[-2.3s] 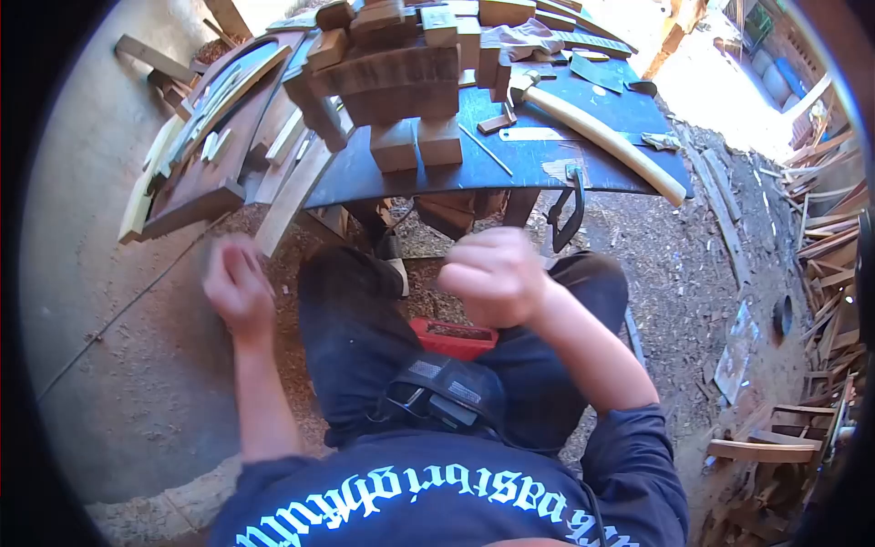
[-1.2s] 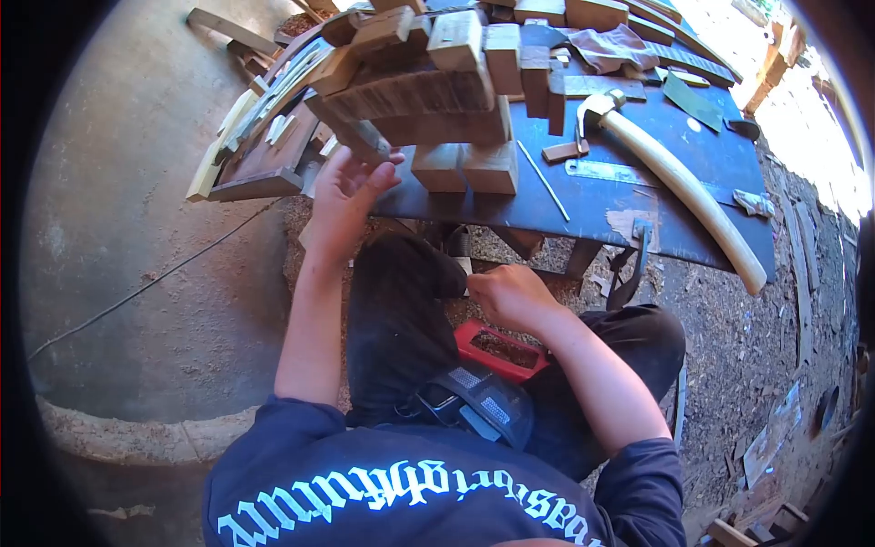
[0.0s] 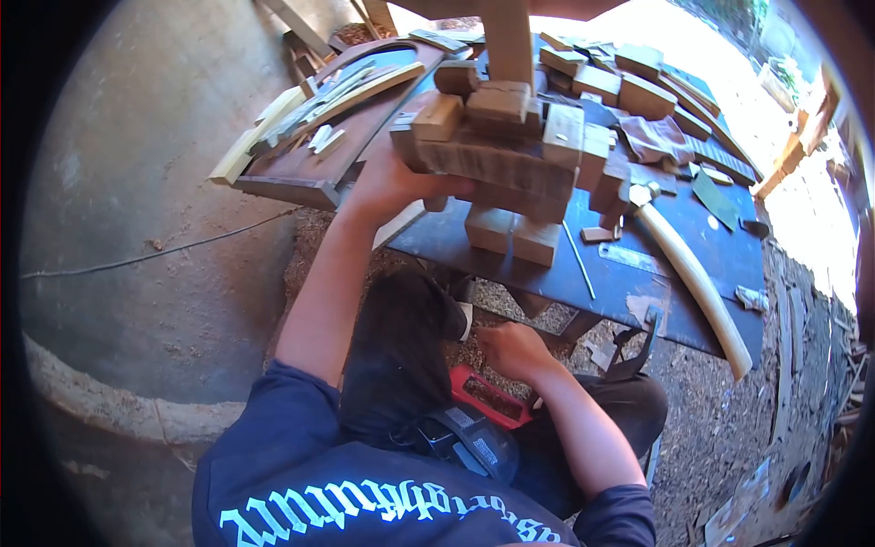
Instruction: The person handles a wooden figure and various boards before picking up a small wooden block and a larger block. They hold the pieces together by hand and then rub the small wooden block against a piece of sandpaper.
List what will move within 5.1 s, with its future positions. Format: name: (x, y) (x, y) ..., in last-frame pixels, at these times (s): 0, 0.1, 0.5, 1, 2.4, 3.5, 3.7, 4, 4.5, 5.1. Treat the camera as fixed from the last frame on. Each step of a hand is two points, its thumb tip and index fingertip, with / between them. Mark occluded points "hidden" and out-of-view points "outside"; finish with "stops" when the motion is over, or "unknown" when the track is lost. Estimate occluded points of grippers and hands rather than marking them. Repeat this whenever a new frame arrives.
wooden block figure: (499, 161) (497, 160) (500, 161) (435, 97) (274, 47) (351, 62) (335, 68) stops
left hand: (460, 196)/(451, 136) (466, 192)/(456, 140) (466, 192)/(454, 151) (408, 139)/(397, 115) (260, 73)/(263, 67) (337, 83)/(331, 74) (322, 93)/(315, 83) (322, 93)/(315, 84) (324, 93)/(318, 87) (324, 142)/(320, 133)
right hand: (485, 346)/(487, 347) (490, 347)/(489, 348) (491, 347)/(490, 348) (491, 348)/(491, 349) (482, 344)/(482, 343) (488, 344)/(488, 342) (491, 345)/(489, 344) (490, 346)/(488, 345) (493, 346)/(492, 346) (500, 356)/(498, 353)

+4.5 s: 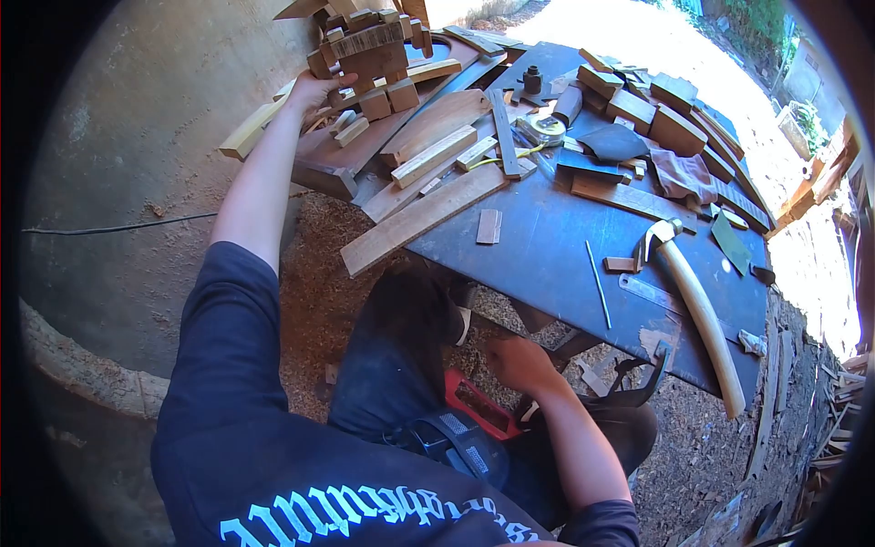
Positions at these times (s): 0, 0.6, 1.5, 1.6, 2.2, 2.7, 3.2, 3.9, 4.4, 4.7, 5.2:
small flat wooden piece: (488, 227) (488, 227) (488, 227) (488, 225) (493, 224) (494, 224) (495, 232) (489, 236) (487, 244) (487, 247) (360, 127)
left hand: (354, 76)/(348, 69) (349, 127)/(345, 117) (477, 243)/(500, 198) (478, 246)/(500, 197) (489, 242)/(506, 196) (492, 245)/(512, 196) (489, 253)/(513, 219) (490, 246)/(513, 222) (485, 242)/(513, 228) (482, 244)/(508, 235) (355, 120)/(354, 115)

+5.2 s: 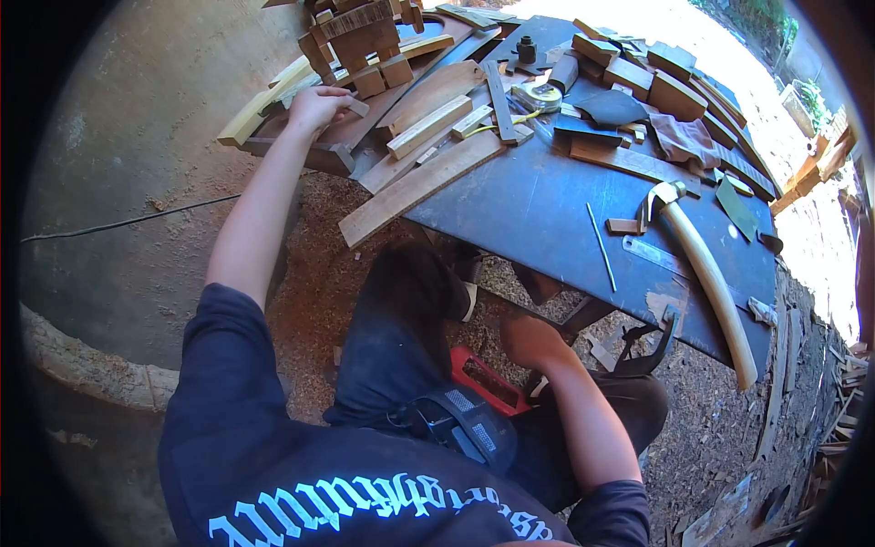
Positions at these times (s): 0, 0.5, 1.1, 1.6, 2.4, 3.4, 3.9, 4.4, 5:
long wide wooden plank: (427, 179) (427, 179) (427, 179) (427, 179) (427, 179) (450, 171) (479, 176) stops
left hand: (349, 98)/(349, 93) (356, 99)/(346, 95) (364, 104)/(352, 99) (363, 97)/(353, 90) (382, 190)/(380, 182) (416, 228)/(409, 190) (414, 121)/(388, 84) (342, 30)/outside (334, 33)/outside
right hand: (509, 339)/(511, 337) (510, 338)/(513, 335) (510, 337)/(513, 335) (510, 337)/(513, 336) (511, 342)/(509, 337) (527, 348)/(523, 341) (522, 348)/(517, 338) stops

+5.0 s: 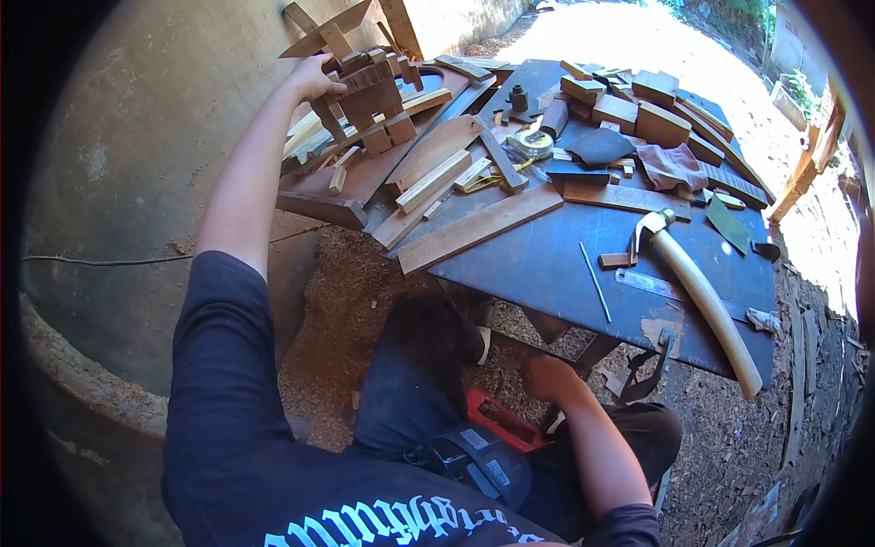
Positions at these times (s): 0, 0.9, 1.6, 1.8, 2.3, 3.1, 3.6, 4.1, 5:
long wide wooden plank: (480, 226) (480, 226) (480, 226) (480, 226) (480, 226) (480, 226) (482, 226) (482, 225) (498, 223)
left hand: (342, 93)/(338, 53) (381, 89)/(360, 54) (627, 455)/(631, 466) (648, 480)/(648, 486) (631, 432)/(620, 426) (454, 290)/(427, 300) (430, 270)/(419, 237) (426, 257)/(419, 237) (434, 247)/(431, 240)

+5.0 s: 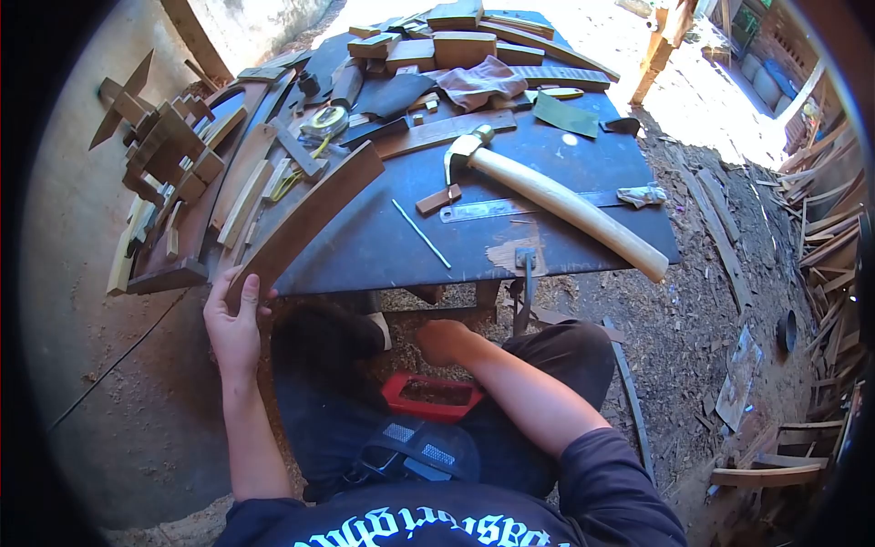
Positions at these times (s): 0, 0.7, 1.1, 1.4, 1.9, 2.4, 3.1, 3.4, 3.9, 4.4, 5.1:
shorter brown wooden plank: (250, 219) (250, 219) (250, 219) (250, 219) (250, 219) (250, 219) (250, 219) (250, 219) (251, 217) (241, 227) (235, 234)
pale square wooden stick: (245, 202) (245, 202) (245, 202) (245, 202) (245, 202) (245, 202) (245, 202) (245, 202) (245, 202) (265, 186) (263, 186)
left hand: (253, 273)/(252, 266) (259, 268)/(259, 263) (260, 267)/(256, 262) (261, 263)/(253, 261) (270, 257)/(254, 251) (280, 260)/(252, 249) (230, 270)/(205, 253) (210, 278)/(197, 269) (234, 249)/(224, 239) (234, 256)/(223, 238) (231, 265)/(213, 251)

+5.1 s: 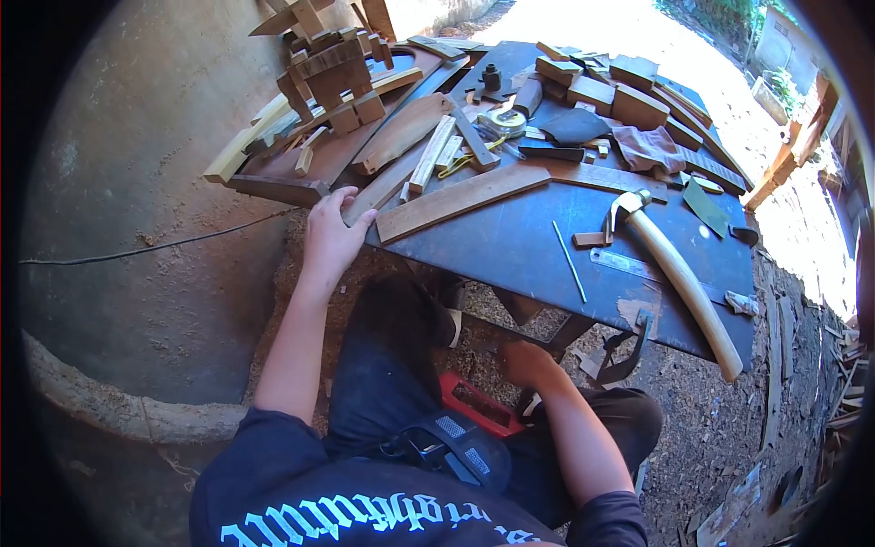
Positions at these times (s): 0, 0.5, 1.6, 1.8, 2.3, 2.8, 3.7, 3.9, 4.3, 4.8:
small pale wooden block: hidden hidden hidden (512, 225) (486, 330) (466, 368) hidden hidden hidden hidden
larger wooden block: (558, 70) (558, 70) (558, 70) (558, 70) (558, 70) (558, 70) (558, 70) (558, 70) (562, 70) (538, 67)
left hand: (369, 209)/(355, 187) (472, 164)/(495, 144) (482, 157)/(508, 146) (488, 229)/(511, 216) (475, 336)/(481, 323) (454, 318)/(448, 312) (557, 92)/(539, 66) (578, 80)/(545, 61) (577, 79)/(544, 68) (545, 72)/(513, 65)
right hand: (505, 368)/(504, 365) (509, 366)/(509, 364) (506, 365)/(508, 360) (495, 355)/(491, 348) (483, 345)/(476, 328) (484, 366)/(484, 352) (504, 376)/(508, 371) (502, 349)/(505, 347) (500, 345)/(502, 343) (501, 342)/(502, 339)

